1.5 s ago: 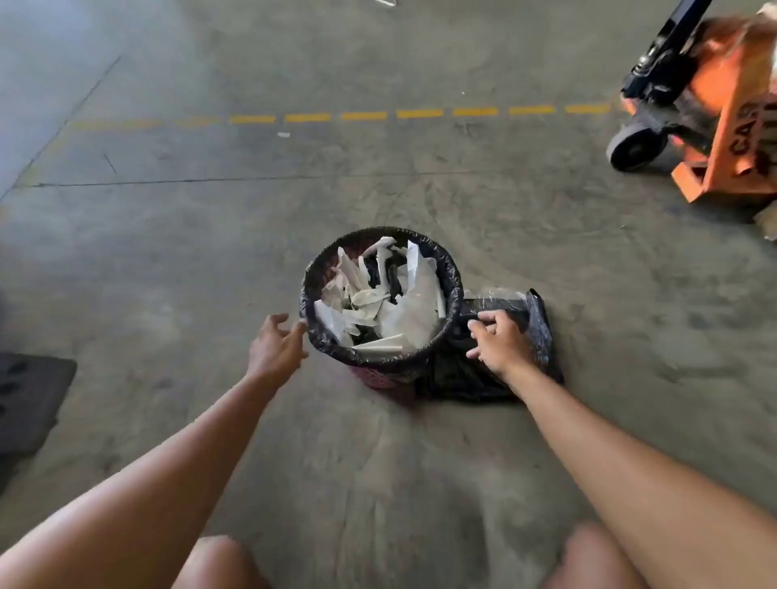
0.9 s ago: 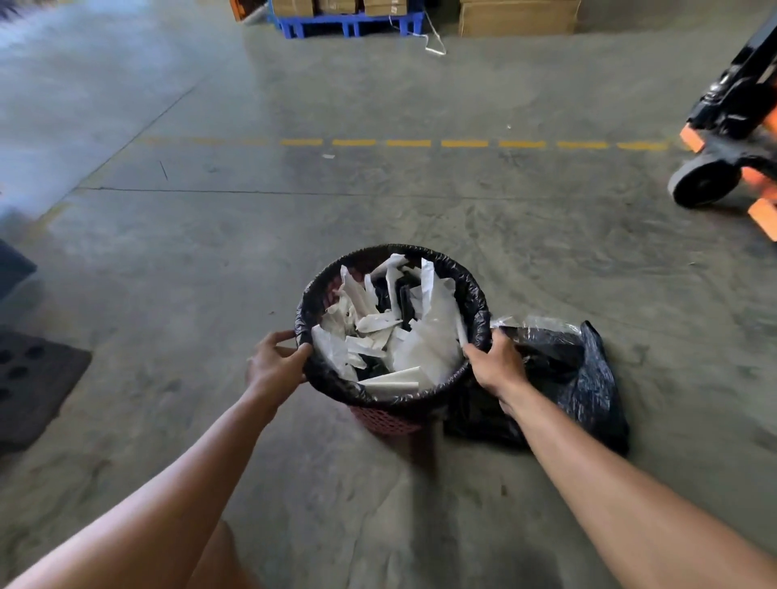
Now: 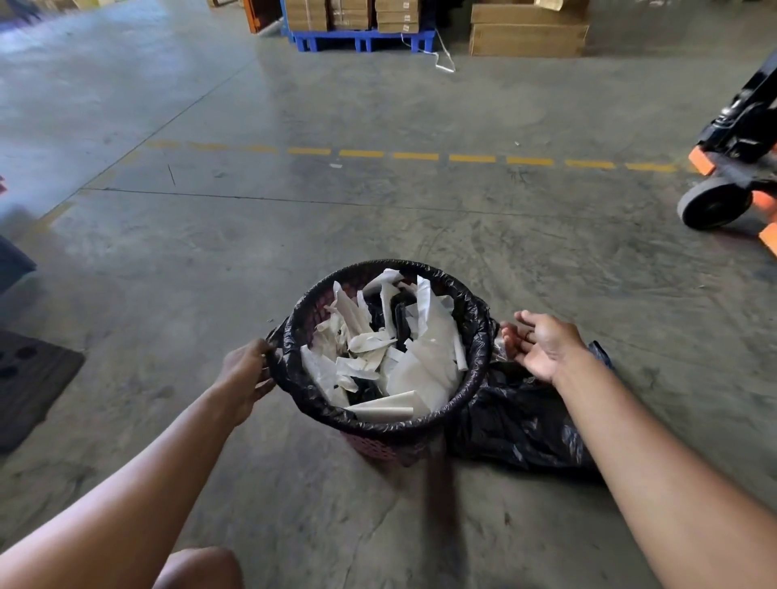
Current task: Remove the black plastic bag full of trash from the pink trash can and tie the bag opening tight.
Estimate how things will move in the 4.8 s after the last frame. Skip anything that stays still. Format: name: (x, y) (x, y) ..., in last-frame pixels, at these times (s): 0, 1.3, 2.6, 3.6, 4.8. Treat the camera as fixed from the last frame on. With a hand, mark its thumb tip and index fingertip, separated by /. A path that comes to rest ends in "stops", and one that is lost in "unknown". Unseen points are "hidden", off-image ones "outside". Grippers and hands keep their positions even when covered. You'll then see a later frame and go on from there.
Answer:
black bag full of paper trash: (384, 350) (387, 348) (391, 350) (396, 341) (402, 362)
left hand: (273, 350)/(279, 350) (291, 305)/(286, 320) (303, 345)/(298, 336) (289, 297)/(291, 300) (418, 303)/(422, 309)
right hand: (521, 319)/(515, 321) (477, 308)/(482, 309) (491, 347)/(509, 342) (498, 294)/(510, 297) (422, 284)/(416, 269)

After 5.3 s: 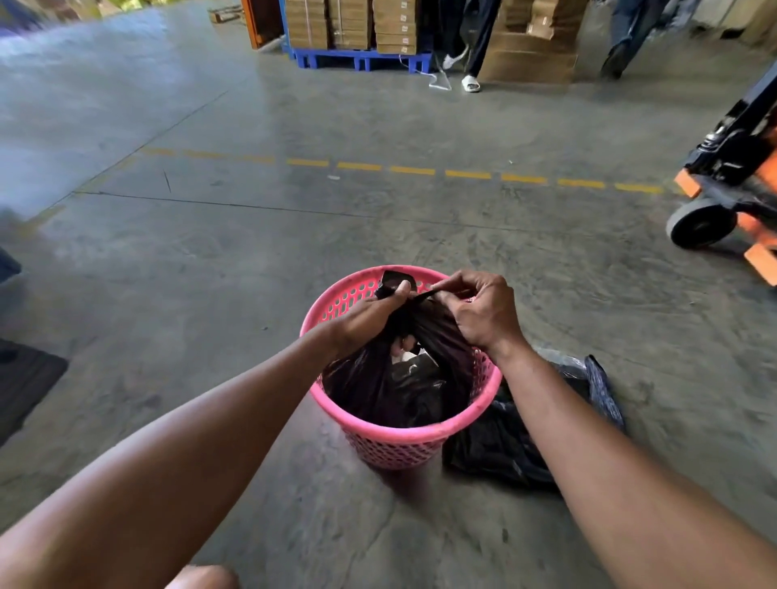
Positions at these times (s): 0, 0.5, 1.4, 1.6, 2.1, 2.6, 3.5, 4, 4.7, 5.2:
black bag full of paper trash: (401, 364) (386, 370) (400, 369) (403, 365) (400, 366) (404, 376) (394, 374) (390, 375) (393, 375) (398, 374)
left hand: (410, 281)/(421, 328) (415, 296)/(415, 320) (378, 336)/(380, 342) (366, 339)/(361, 350) (367, 327)/(369, 344) (424, 349)/(419, 337) (398, 301)/(416, 324) (410, 340)/(405, 319) (399, 324)/(394, 323) (391, 351)/(392, 329)
right hand: (435, 295)/(433, 291) (408, 364)/(407, 363) (422, 324)/(429, 317) (436, 334)/(447, 332) (459, 345)/(456, 341) (408, 319)/(415, 317) (415, 370)/(412, 370) (400, 352)/(402, 338) (407, 349)/(400, 344) (423, 358)/(424, 336)

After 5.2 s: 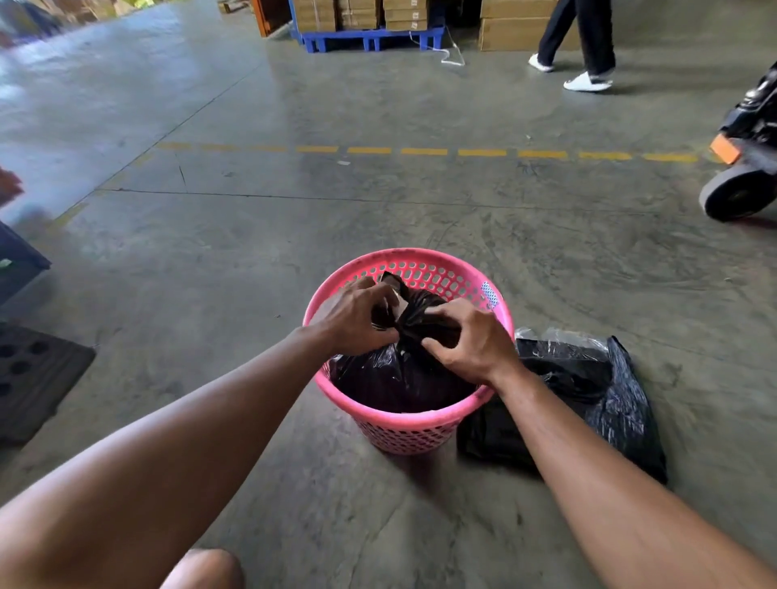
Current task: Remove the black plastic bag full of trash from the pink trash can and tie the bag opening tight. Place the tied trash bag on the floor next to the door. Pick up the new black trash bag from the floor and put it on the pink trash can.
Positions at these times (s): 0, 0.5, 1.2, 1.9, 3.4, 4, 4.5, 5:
pink perforated trash can: (408, 352) (408, 352) (408, 352) (408, 352) (408, 352) (408, 352) (391, 343) (419, 367)
black bag full of paper trash: (403, 356) (409, 347) (382, 264) (243, 224) outside (26, 490) (26, 490) hidden
left hand: (395, 333)/(396, 311) (393, 310)/(399, 303) (360, 141)/(367, 131) outside outside (291, 328)/(266, 294) (459, 372)/(443, 350) (516, 375)/(493, 363)
right hand: (428, 339)/(429, 317) (506, 331)/(507, 335) (501, 331)/(506, 344) (307, 219)/(312, 227) outside (379, 315)/(377, 310) (496, 338)/(500, 334) (556, 456)/(558, 473)

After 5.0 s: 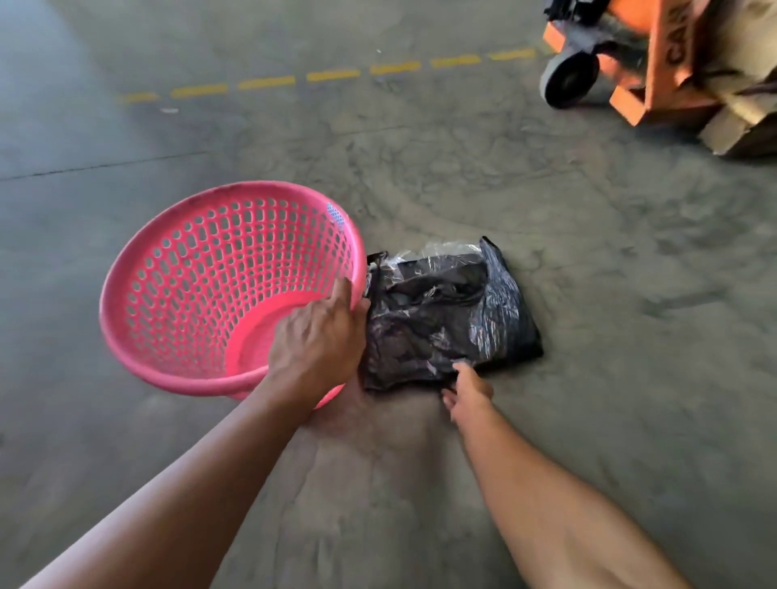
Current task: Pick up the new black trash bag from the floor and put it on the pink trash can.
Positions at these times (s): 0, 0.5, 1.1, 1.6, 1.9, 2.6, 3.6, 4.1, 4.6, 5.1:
empty black plastic bag with handles: (447, 322) (440, 318) (372, 204) (188, 237) (199, 254) (238, 292) (235, 306) (219, 291) (187, 291) (225, 333)
left hand: (366, 296)/(345, 291) (362, 296)/(345, 298) (306, 98)/(318, 133) (218, 147)/(186, 129) (220, 166)/(201, 141) (201, 230)/(141, 201) (165, 209)/(176, 218) (102, 264)/(105, 273) (8, 308)/outside (39, 350)/(94, 338)
right hand: (449, 363)/(457, 377) (458, 303)/(464, 315) (459, 190)/(422, 174) (319, 71)/(384, 60) (301, 122)/(319, 103) (374, 296)/(370, 283) (312, 315)/(321, 321) (366, 220)/(344, 244) (335, 215)/(338, 109) (257, 341)/(287, 327)

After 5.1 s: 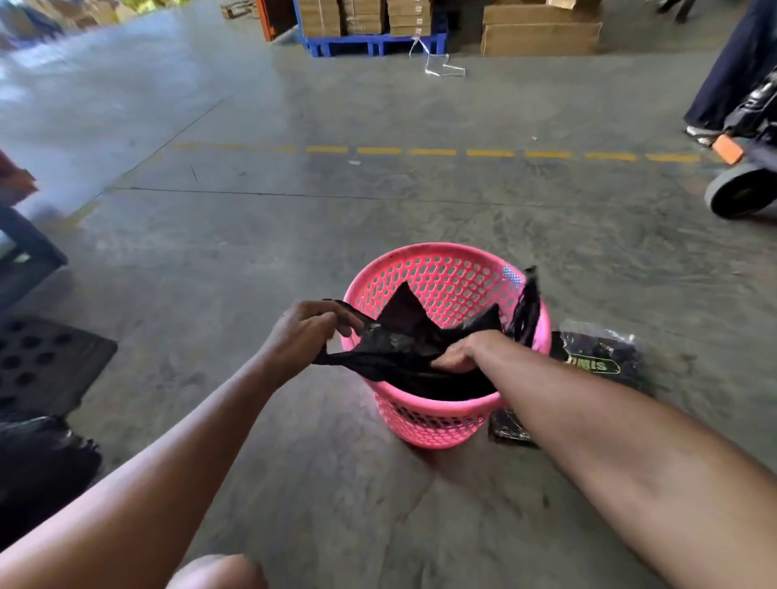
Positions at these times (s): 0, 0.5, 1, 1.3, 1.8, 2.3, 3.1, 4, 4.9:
pink perforated trash can: (442, 345) (442, 345) (442, 345) (442, 345) (442, 345) (442, 345) (450, 367) (452, 356) (446, 345)
empty black plastic bag with handles: (422, 352) (434, 350) (438, 355) (447, 373) (444, 349) (446, 355) (449, 355) (452, 339) (446, 328)
left hand: (333, 329)/(361, 330) (363, 345)/(348, 303) (342, 406)/(333, 325) (352, 404)/(332, 332) (348, 305)/(358, 306) (401, 325)/(395, 302) (392, 264)/(378, 273) (363, 302)/(373, 330) (365, 325)/(357, 306)
right hand: (432, 365)/(448, 361) (512, 349)/(506, 313) (587, 403)/(585, 327) (583, 418)/(587, 343) (563, 299)/(563, 309) (494, 318)/(506, 311) (501, 267)/(512, 278) (542, 300)/(532, 315) (533, 317)/(532, 312)

